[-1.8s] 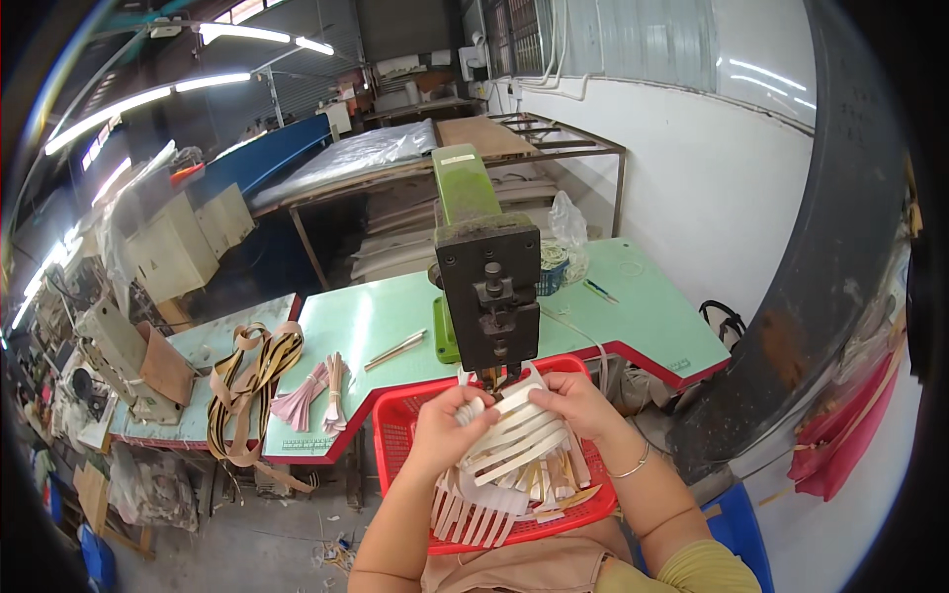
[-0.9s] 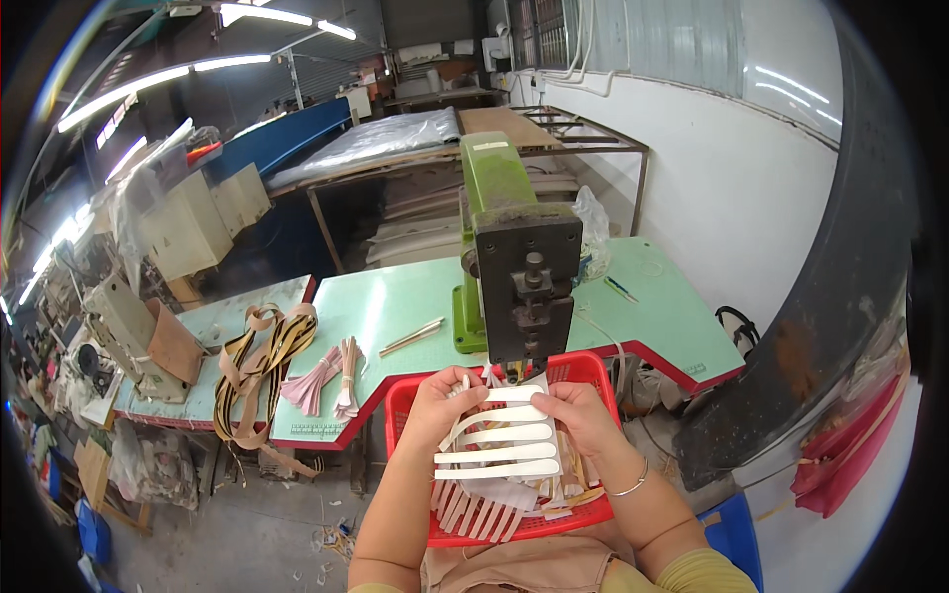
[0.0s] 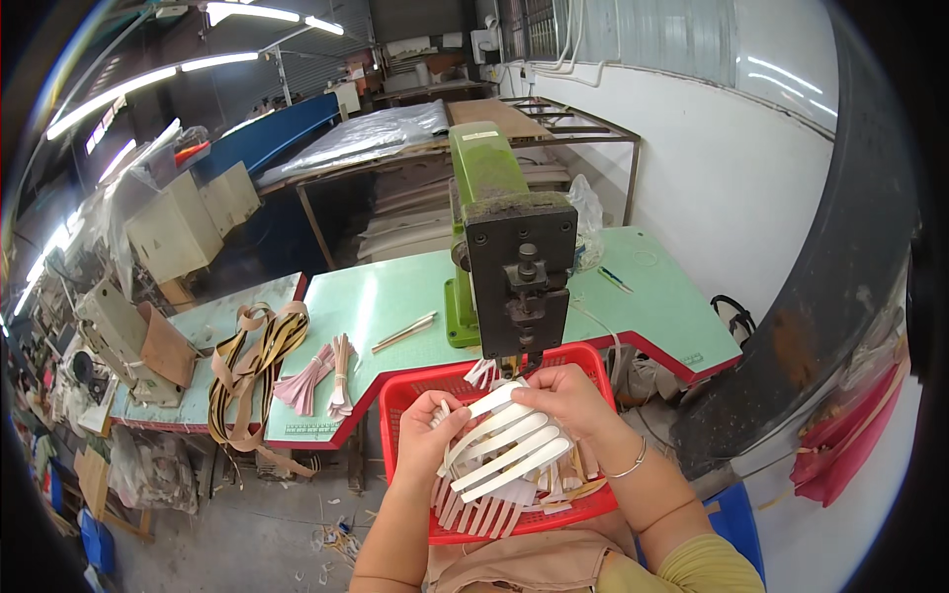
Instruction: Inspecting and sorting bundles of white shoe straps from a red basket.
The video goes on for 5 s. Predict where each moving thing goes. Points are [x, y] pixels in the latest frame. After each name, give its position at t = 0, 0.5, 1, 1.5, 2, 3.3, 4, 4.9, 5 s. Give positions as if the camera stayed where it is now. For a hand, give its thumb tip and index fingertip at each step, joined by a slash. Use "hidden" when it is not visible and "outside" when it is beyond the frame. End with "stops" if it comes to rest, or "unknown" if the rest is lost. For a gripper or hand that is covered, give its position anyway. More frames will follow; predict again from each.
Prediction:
sheet of white straps on backing: [504, 440] [523, 441] [539, 436] [548, 421] [555, 409] [567, 369] [534, 368] [574, 405] [568, 415]
bunch of loose white straps: [443, 420] [460, 430] [489, 404] [495, 407] [498, 414] [519, 429] [515, 436] [528, 431] [523, 428]
left hand: [466, 411]/[458, 408] [484, 429]/[477, 424] [514, 398]/[512, 401] [515, 398]/[513, 401] [517, 397]/[518, 401] [524, 392]/[524, 404] [509, 392]/[505, 406] [547, 417]/[546, 415] [545, 417]/[543, 421]
right hand: [518, 393]/[519, 400] [519, 390]/[533, 388] [557, 380]/[535, 381] [550, 428]/[542, 412] [566, 401]/[556, 395] [576, 376]/[563, 357] [551, 361]/[531, 339] [556, 421]/[560, 400] [575, 409]/[588, 384]

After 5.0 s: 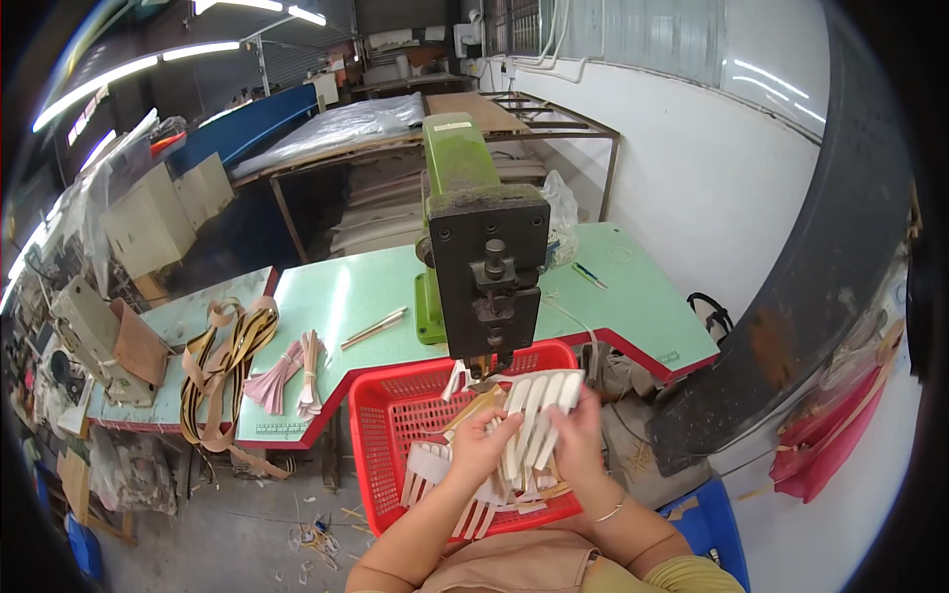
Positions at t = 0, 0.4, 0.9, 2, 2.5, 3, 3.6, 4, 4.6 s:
sheet of white straps on backing: [540, 415] [507, 430] [485, 418] [470, 435] [498, 437] [510, 431] [523, 414] [530, 391] [518, 370]
bunch of loose white straps: [494, 428] [464, 412] [442, 397] [416, 416] [442, 413] [463, 408] [469, 421] [478, 434] [484, 435]
left hand: [516, 417]/[514, 420] [498, 420]/[493, 417] [471, 389]/[466, 396] [440, 412]/[438, 419] [467, 406]/[469, 413] [484, 399]/[486, 404] [484, 399]/[488, 403] [488, 398]/[491, 406] [483, 395]/[482, 407]
right hand: [547, 409]/[560, 383] [530, 396]/[518, 397] [521, 389]/[508, 393] [489, 393]/[485, 403] [494, 387]/[497, 388] [516, 446]/[501, 429] [538, 412]/[524, 413] [535, 378]/[528, 384] [508, 348]/[510, 349]

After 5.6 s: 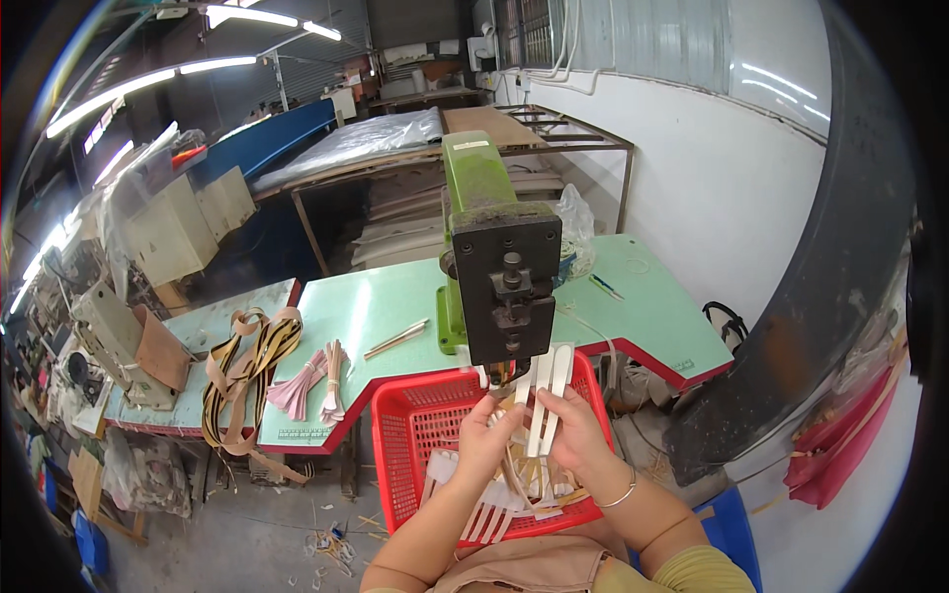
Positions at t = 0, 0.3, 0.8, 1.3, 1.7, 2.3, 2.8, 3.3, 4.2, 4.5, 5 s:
sheet of white straps on backing: [546, 394] [529, 412] [501, 415] [488, 416] [479, 424] [498, 439] [514, 441] [524, 431] [537, 412] [542, 395] [535, 381]
bunch of loose white straps: [500, 428] [485, 424] [449, 436] [436, 438] [429, 442] [444, 465] [475, 435] [486, 433] [496, 436] stops
left hand: [519, 410]/[518, 400] [512, 415]/[510, 415] [484, 398]/[481, 398] [465, 397]/[463, 397] [450, 409]/[448, 411] [467, 440]/[464, 441] [503, 403]/[504, 409] [501, 401]/[504, 406] [504, 405]/[506, 409] [507, 405]/[506, 409] [500, 401]/[500, 408]
right hand: [545, 393]/[539, 383] [553, 378]/[547, 362] [538, 396]/[530, 401] [523, 401]/[518, 406] [508, 402]/[503, 408] [510, 401]/[511, 403] [515, 399]/[521, 390] [523, 438]/[514, 431] [544, 410]/[535, 411] [546, 383]/[544, 389] [532, 368]/[525, 368]

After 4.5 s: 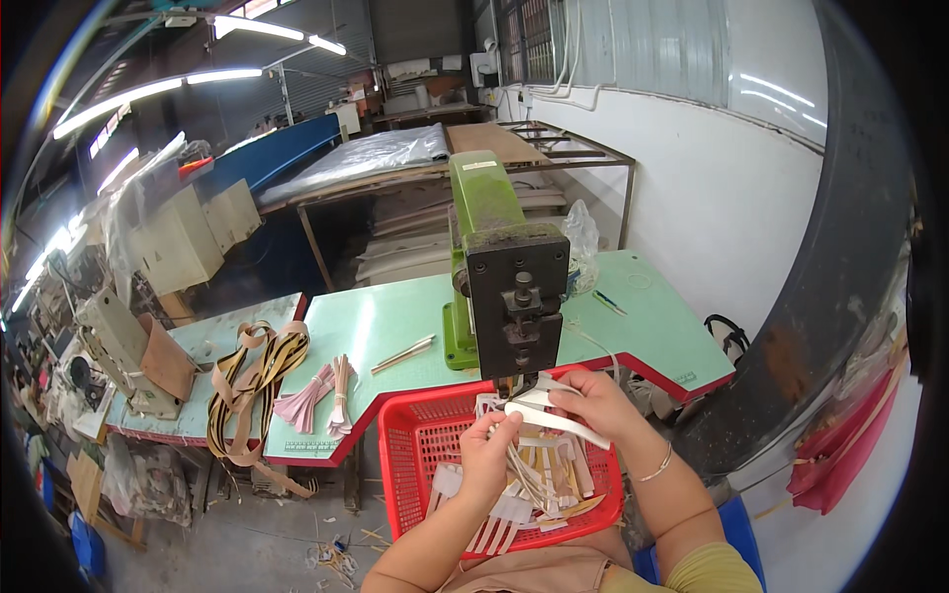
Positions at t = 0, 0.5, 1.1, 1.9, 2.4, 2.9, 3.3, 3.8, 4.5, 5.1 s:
sheet of white straps on backing: [549, 408] [542, 395] [496, 385] [526, 420] [503, 415] [490, 417] [479, 423] [482, 439] [508, 447] [514, 450]
bunch of loose white straps: [507, 449] [507, 450] [492, 457] [478, 471] [466, 473] [457, 471] [447, 479] [456, 489] [470, 485] [485, 447]
left hand: [515, 418]/[513, 422] [507, 415]/[507, 421] [477, 417]/[475, 422] [510, 435]/[511, 435] [483, 412]/[485, 418] [466, 412]/[470, 419] [449, 419]/[452, 428] [461, 447]/[464, 450] [492, 469]/[492, 473] [510, 417]/[509, 420]
right hand: [553, 397]/[551, 403] [539, 382]/[531, 382] [529, 379]/[513, 368] [545, 395]/[539, 392] [543, 411]/[527, 415] [532, 415]/[517, 424] [518, 414]/[504, 423] [517, 414]/[503, 421] [516, 415]/[508, 418] [519, 427]/[514, 425]

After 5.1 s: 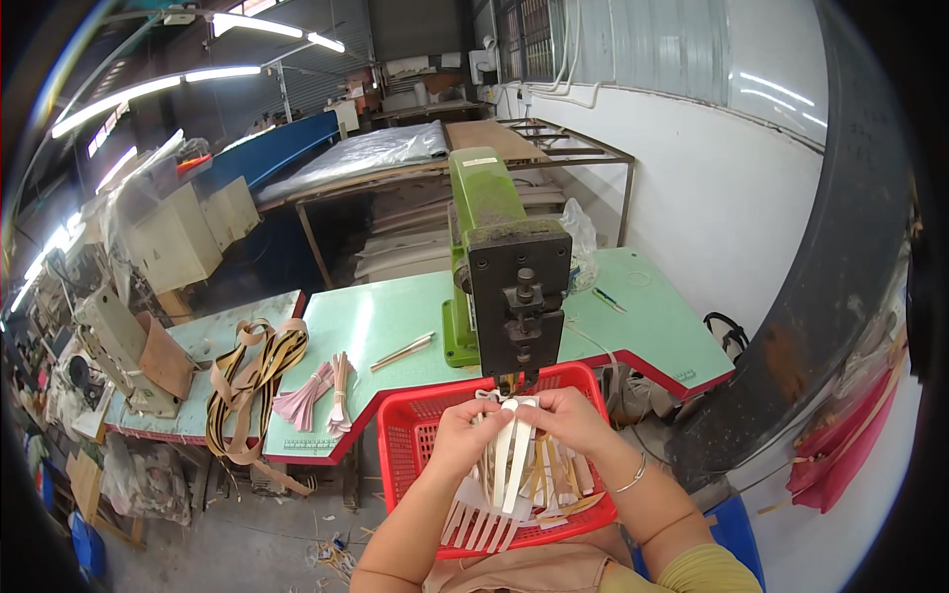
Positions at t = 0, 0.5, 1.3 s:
sheet of white straps on backing: [513, 448] [529, 437] [538, 408]
bunch of loose white straps: [483, 445] [497, 448] [505, 449]
right hand: [518, 424]/[513, 422] [536, 443]/[527, 443] [554, 403]/[548, 406]

